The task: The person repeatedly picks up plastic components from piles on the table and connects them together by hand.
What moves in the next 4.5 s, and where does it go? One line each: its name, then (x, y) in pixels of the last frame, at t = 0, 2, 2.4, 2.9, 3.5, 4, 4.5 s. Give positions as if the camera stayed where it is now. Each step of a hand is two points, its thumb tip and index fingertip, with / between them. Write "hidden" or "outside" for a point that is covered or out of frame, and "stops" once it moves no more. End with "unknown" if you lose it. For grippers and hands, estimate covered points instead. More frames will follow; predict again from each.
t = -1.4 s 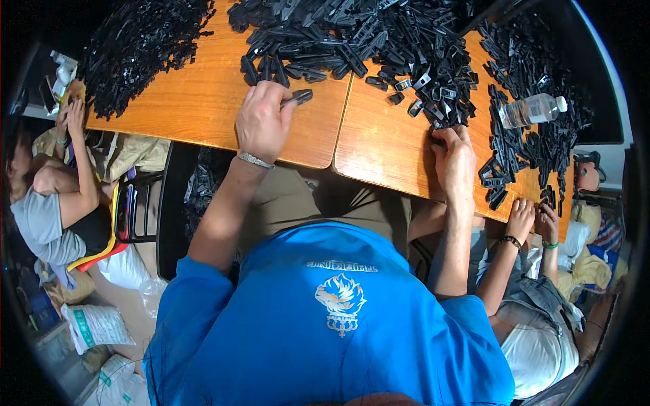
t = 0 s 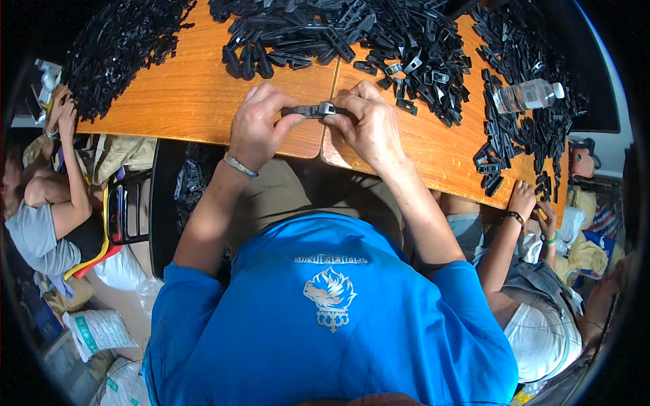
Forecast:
black clip half with metal spring: hidden (360, 121) (329, 100) (318, 103) hidden hidden hidden
long black plastic clip half: (263, 61) (263, 61) (263, 61) (263, 61) (263, 61) (288, 79) (293, 79)
black clip half with metal spring: hidden hidden hidden hidden (360, 66) (346, 99) (335, 104)
left hand: (296, 118)/(292, 106) (305, 85)/(307, 78) (302, 119)/(294, 108) (303, 112)/(299, 105) (257, 82)/(251, 71) (282, 96)/(279, 93) (291, 96)/(285, 77)
right hand: (331, 122)/(335, 107) (361, 131)/(360, 115) (331, 110)/(328, 93) (325, 108)/(315, 93) (367, 71)/(364, 64) (334, 103)/(334, 91) (340, 114)/(341, 99)

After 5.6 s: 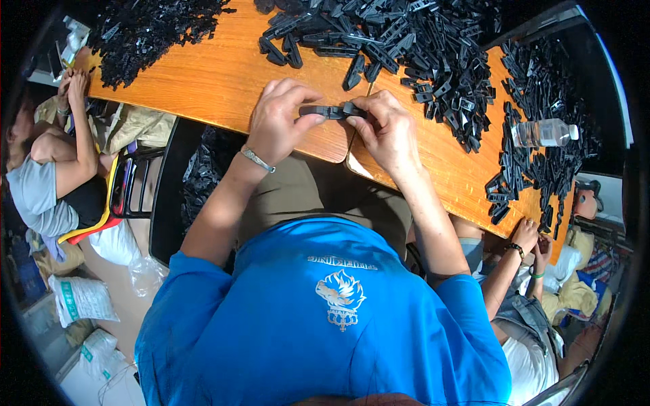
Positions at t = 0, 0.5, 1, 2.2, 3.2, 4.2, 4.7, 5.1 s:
black clip half with metal spring: (350, 111) (327, 105) hidden hidden hidden hidden hidden hidden
long black plastic clip half: (353, 73) (353, 73) (353, 73) (335, 101) hidden hidden hidden hidden
black clip half with metal spring: hidden hidden (422, 100) (361, 101) hidden hidden hidden hidden
long black plastic clip half: (272, 52) (272, 52) (272, 52) (272, 52) (275, 54) (309, 97) (306, 101) (284, 114)
black clip half with metal spring: hidden hidden hidden hidden (414, 113) (369, 110) (336, 100) (301, 117)
left hand: (318, 119)/(317, 103) (315, 112)/(310, 105) (288, 88)/(287, 76) (327, 108)/(323, 99) (263, 76)/(272, 57) (302, 97)/(303, 78) (300, 108)/(300, 94) (269, 120)/(271, 109)
right hand: (351, 121)/(356, 106) (333, 113)/(328, 100) (420, 106)/(420, 95) (364, 111)/(365, 96) (413, 122)/(417, 105) (364, 119)/(372, 107) (333, 110)/(333, 95) (312, 117)/(313, 107)

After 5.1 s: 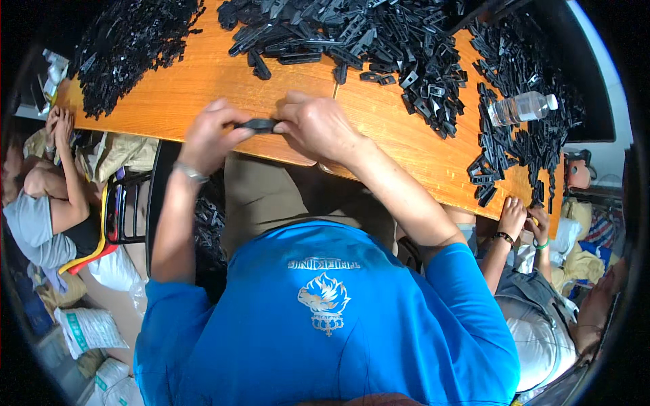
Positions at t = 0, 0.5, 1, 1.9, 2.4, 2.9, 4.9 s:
long black plastic clip half: (259, 66) (259, 69) (272, 74) (274, 103) hidden hidden hidden
black clip half with metal spring: hidden (369, 77) (352, 100) (297, 98) hidden hidden hidden
long black plastic clip half: (340, 72) (340, 72) (340, 72) (340, 72) (340, 72) (340, 72) (302, 97)
black clip half with metal spring: hidden hidden hidden hidden hidden (377, 71) (324, 93)
left hand: (243, 132)/(243, 121) (242, 75)/(253, 57) (262, 78)/(264, 67) (275, 109)/(268, 101) (213, 125)/(218, 109) (335, 55)/(346, 49) (297, 106)/(292, 96)
right hand: (283, 124)/(282, 114) (378, 82)/(368, 71) (337, 104)/(341, 95) (297, 104)/(297, 93) (347, 95)/(351, 90) (377, 87)/(384, 81) (327, 100)/(324, 86)

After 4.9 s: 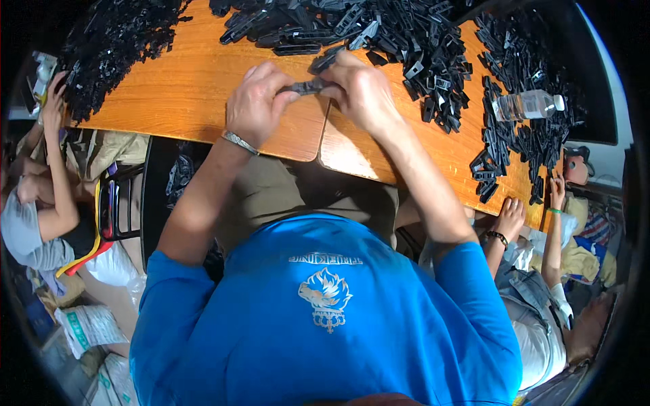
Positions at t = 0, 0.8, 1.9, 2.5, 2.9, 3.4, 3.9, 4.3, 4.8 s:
long black plastic clip half: (324, 62) (324, 62) (322, 90) (310, 98) (301, 87) (297, 85) hidden hidden hidden
black clip half with metal spring: hidden (378, 58) (358, 89) (340, 100) (324, 84) (314, 85) hidden hidden hidden
long black plastic clip half: hidden hidden hidden hidden hidden hidden (302, 49) (322, 41) (315, 54)
black clip half with metal spring: hidden hidden hidden hidden hidden hidden (402, 87) (367, 89) (366, 106)
left hand: (294, 97)/(289, 87) (230, 97)/(234, 86) (311, 81)/(324, 73) (308, 104)/(304, 92) (305, 95)/(295, 86) (303, 93)/(294, 84) (221, 95)/(222, 76) (315, 44)/(313, 29) (316, 73)/(310, 62)
right hand: (326, 92)/(323, 77) (377, 62)/(384, 60) (359, 99)/(358, 85) (344, 107)/(342, 92) (328, 91)/(326, 76) (318, 93)/(314, 80) (401, 93)/(408, 82) (363, 95)/(366, 83) (363, 113)/(369, 102)

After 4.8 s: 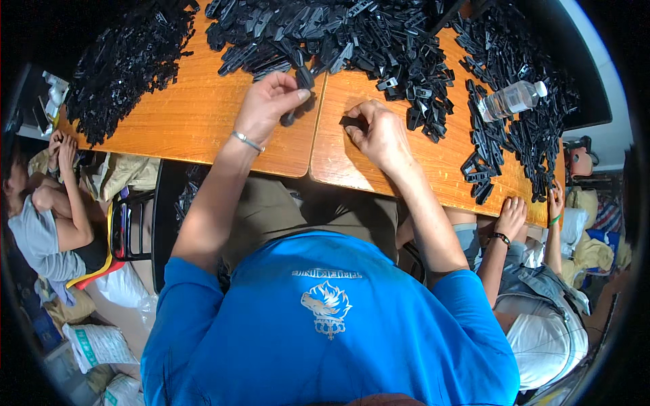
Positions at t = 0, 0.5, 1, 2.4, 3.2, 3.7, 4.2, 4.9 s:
long black plastic clip half: (303, 79) (295, 105) (299, 135) hidden hidden hidden hidden hidden
black clip half with metal spring: (353, 122) (352, 120) (327, 130) hidden hidden hidden hidden hidden
long black plastic clip half: hidden hidden (273, 94) (279, 97) (289, 108) (303, 110) (311, 124) (323, 116)
black clip half with metal spring: hidden hidden hidden (379, 100) (374, 111) (357, 118) (356, 123) (345, 121)
left hand: (304, 96)/(298, 86) (292, 110)/(294, 101) (297, 141)/(294, 130) (279, 100)/(277, 89) (285, 115)/(285, 105) (301, 124)/(298, 107) (298, 120)/(311, 111) (330, 128)/(329, 124)
right hand: (351, 129)/(355, 118) (355, 130)/(357, 119) (326, 141)/(326, 123) (384, 105)/(383, 95) (384, 112)/(370, 100) (358, 112)/(365, 109) (358, 110)/(355, 106) (353, 112)/(349, 104)

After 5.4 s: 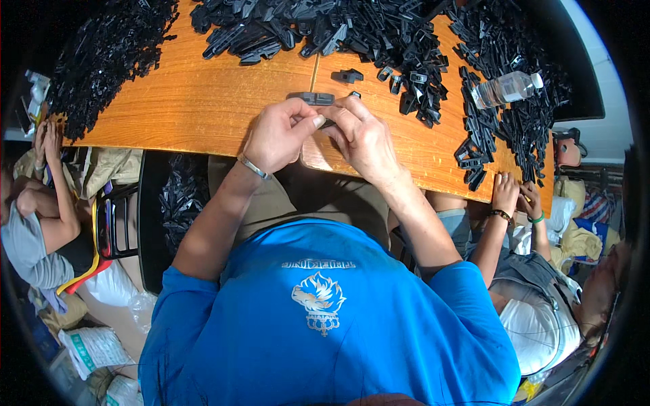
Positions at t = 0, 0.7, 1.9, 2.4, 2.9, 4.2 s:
black clip half with metal spring: (326, 122) (337, 97) hidden hidden hidden hidden
long black plastic clip half: hidden hidden hidden (304, 70) (302, 79) (185, 155)
black clip half with metal spring: hidden hidden (352, 98) (346, 113) (352, 119) hidden
left hand: (316, 123)/(314, 126) (303, 107)/(300, 98) (316, 50)/(312, 27) (301, 67)/(298, 43) (292, 73)/(302, 63) (186, 129)/(192, 114)
right hand: (329, 132)/(325, 113) (340, 107)/(338, 89) (349, 103)/(356, 94) (335, 120)/(339, 103) (348, 124)/(350, 109) (328, 101)/(328, 91)

